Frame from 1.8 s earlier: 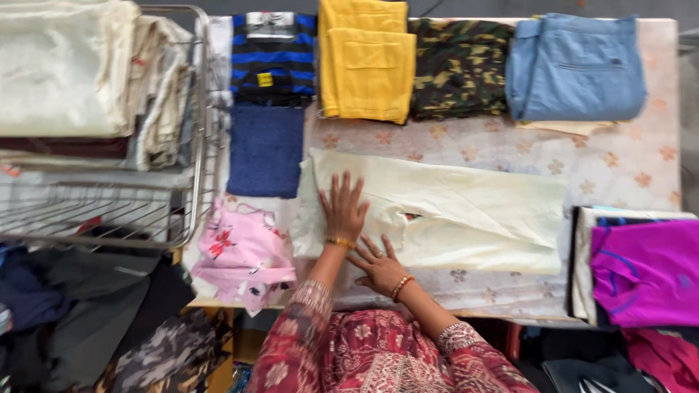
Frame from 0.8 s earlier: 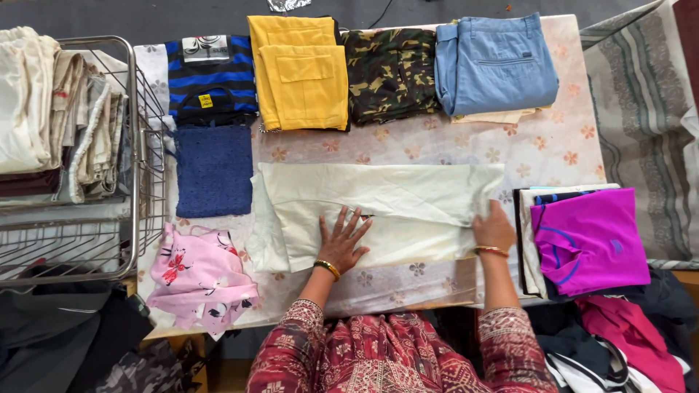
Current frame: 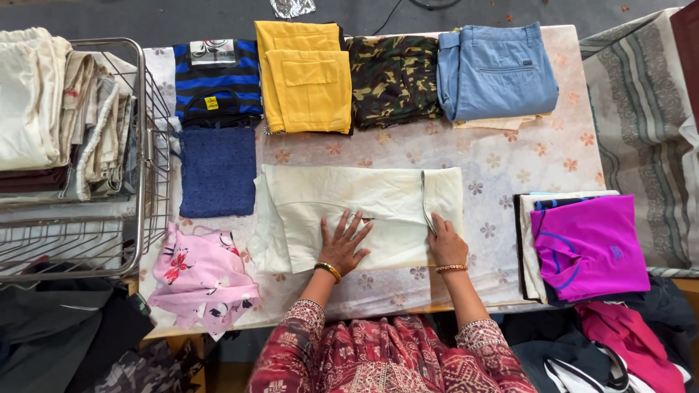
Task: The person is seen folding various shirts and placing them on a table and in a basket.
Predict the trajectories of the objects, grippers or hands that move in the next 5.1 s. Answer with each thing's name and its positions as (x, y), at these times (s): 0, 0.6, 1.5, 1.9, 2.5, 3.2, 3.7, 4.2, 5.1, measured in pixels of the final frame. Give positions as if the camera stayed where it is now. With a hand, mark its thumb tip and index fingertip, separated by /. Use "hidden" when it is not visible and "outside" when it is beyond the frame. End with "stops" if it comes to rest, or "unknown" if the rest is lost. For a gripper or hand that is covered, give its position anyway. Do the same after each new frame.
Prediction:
cream T-shirt with cassette print: (360, 216) (360, 217) (315, 229) (306, 227) (299, 226) (385, 196) (393, 223) (396, 222) (400, 211)
left hand: (370, 251)/(371, 224) (369, 252)/(370, 225) (326, 256)/(300, 237) (307, 263)/(290, 242) (264, 262)/(239, 251) (325, 216)/(330, 204) (336, 242)/(334, 229) (342, 233)/(338, 216) (354, 200)/(343, 179)
right hand: (431, 232)/(433, 214) (442, 228)/(458, 213) (313, 199)/(300, 180) (299, 192)/(291, 183) (266, 190)/(250, 168) (457, 229)/(457, 212) (436, 260)/(447, 251) (439, 252)/(445, 249) (449, 220)/(459, 211)

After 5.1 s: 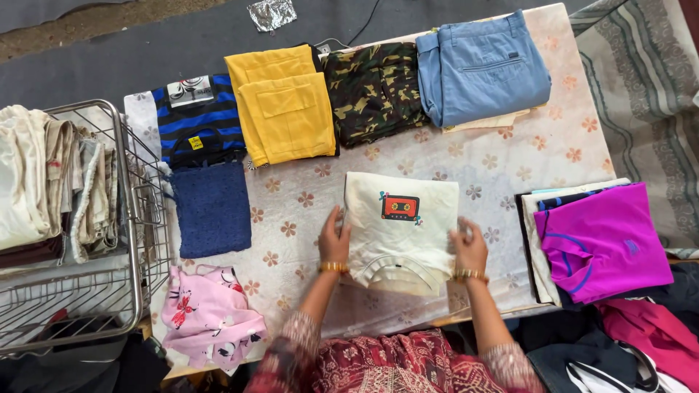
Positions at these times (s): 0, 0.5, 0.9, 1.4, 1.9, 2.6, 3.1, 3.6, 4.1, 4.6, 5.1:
left hand: (351, 226)/(338, 205) (350, 250)/(343, 251) (349, 260)/(341, 252) (346, 261)/(337, 241) (392, 286)/(398, 275) (361, 244)/(351, 221) (388, 249)/(385, 220) (388, 209)/(390, 182) (373, 258)/(368, 230) (340, 266)/(335, 253) (343, 263)/(339, 259)
right hand: (451, 232)/(462, 221) (452, 261)/(456, 267) (447, 268)/(444, 270) (447, 280)/(452, 268) (440, 276)/(451, 266) (439, 243)/(454, 222) (436, 212)/(447, 195) (409, 215)/(421, 185) (423, 253)/(433, 226) (443, 280)/(458, 265) (442, 279)/(453, 270)

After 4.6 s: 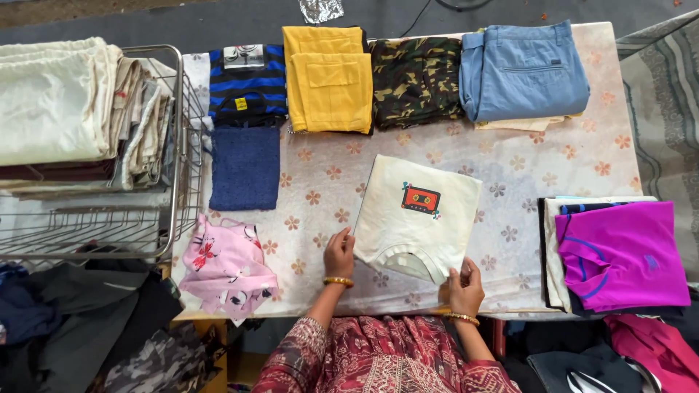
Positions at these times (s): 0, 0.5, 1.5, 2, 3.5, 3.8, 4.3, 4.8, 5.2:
cream T-shirt with cassette print: (417, 217) (418, 220) (404, 234) (380, 230) (417, 234) (412, 233) (416, 232) (412, 235) (421, 227)
left hand: (353, 239)/(350, 227) (356, 238)/(352, 234) (370, 254)/(357, 250) (345, 226)/(328, 216) (428, 214)/(432, 205) (458, 195)/(462, 182) (467, 184)/(463, 171) (458, 196)/(463, 185) (425, 183)/(426, 170)
right hand: (450, 269)/(466, 258) (449, 268)/(461, 263) (405, 295)/(403, 299) (418, 221)/(437, 198) (471, 220)/(486, 207) (466, 212)/(480, 196) (455, 207)/(467, 186) (453, 263)/(462, 255) (456, 263)/(472, 248)

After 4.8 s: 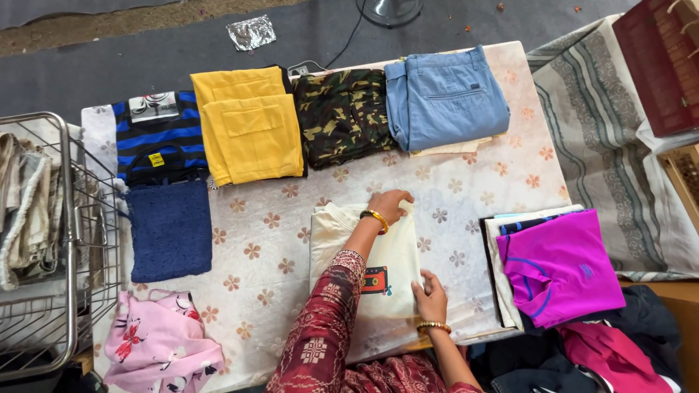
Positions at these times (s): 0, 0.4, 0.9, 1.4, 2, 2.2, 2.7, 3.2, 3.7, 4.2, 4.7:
cream T-shirt with cassette print: (367, 262) (372, 258) (368, 257) (358, 256) (355, 260) (352, 257) (355, 251) (361, 254) stops
left hand: (407, 215)/(411, 203) (371, 210)/(369, 197) (319, 213)/(310, 195) (324, 286)/(305, 267) (317, 293)/(306, 278) (319, 287)/(313, 265) (343, 234)/(337, 206) (342, 276)/(337, 246) (358, 294)/(356, 269) (347, 276)/(342, 246) (344, 240)/(333, 211)
right hand: (412, 282)/(421, 272) (413, 286)/(426, 268) (332, 328)/(316, 305) (319, 217)/(307, 198) (315, 217)/(306, 209) (321, 228)/(318, 212) (366, 234)/(376, 204) (387, 261)/(398, 232) (368, 291)/(372, 263) (379, 269)/(386, 241) (388, 243)/(401, 216)

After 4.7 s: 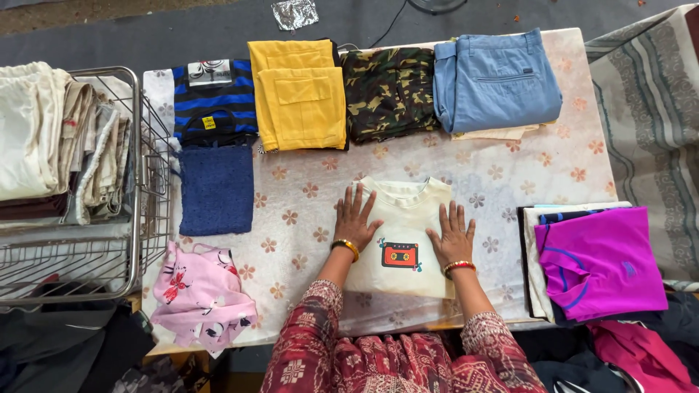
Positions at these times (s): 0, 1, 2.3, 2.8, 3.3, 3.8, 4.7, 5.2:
cream T-shirt with cassette print: (401, 237) (418, 260) (599, 253) (599, 253) (601, 257) (611, 257) (638, 273) (616, 246)
left hand: (383, 221)/(375, 192) (394, 241)/(393, 222) (435, 275)/(440, 252) (415, 274)/(418, 253) (426, 283)/(428, 266) (496, 243)/(499, 239) (584, 205)/(609, 224) (562, 188)/(578, 196)
right hand: (426, 229)/(442, 203) (448, 280)/(451, 265) (610, 317)/(616, 316) (617, 313)/(633, 312) (548, 260)/(569, 236) (573, 267)/(580, 241) (664, 339)/(655, 317) (629, 303)/(623, 279)

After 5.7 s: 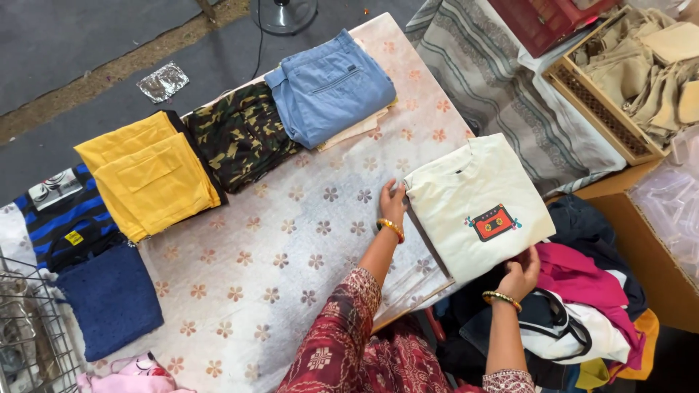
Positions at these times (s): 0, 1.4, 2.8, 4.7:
cream T-shirt with cassette print: (478, 206) (479, 172) (439, 138) (439, 138)
navy and white garment: (557, 327) hidden (539, 325) (509, 321)
left hand: (401, 184)/(396, 177) (429, 172)/(415, 150) (342, 324)/(347, 299) (322, 350)/(318, 324)
right hand: (512, 260)/(530, 241) (499, 203)/(515, 186) (550, 275)/(570, 258) (491, 317)/(516, 254)

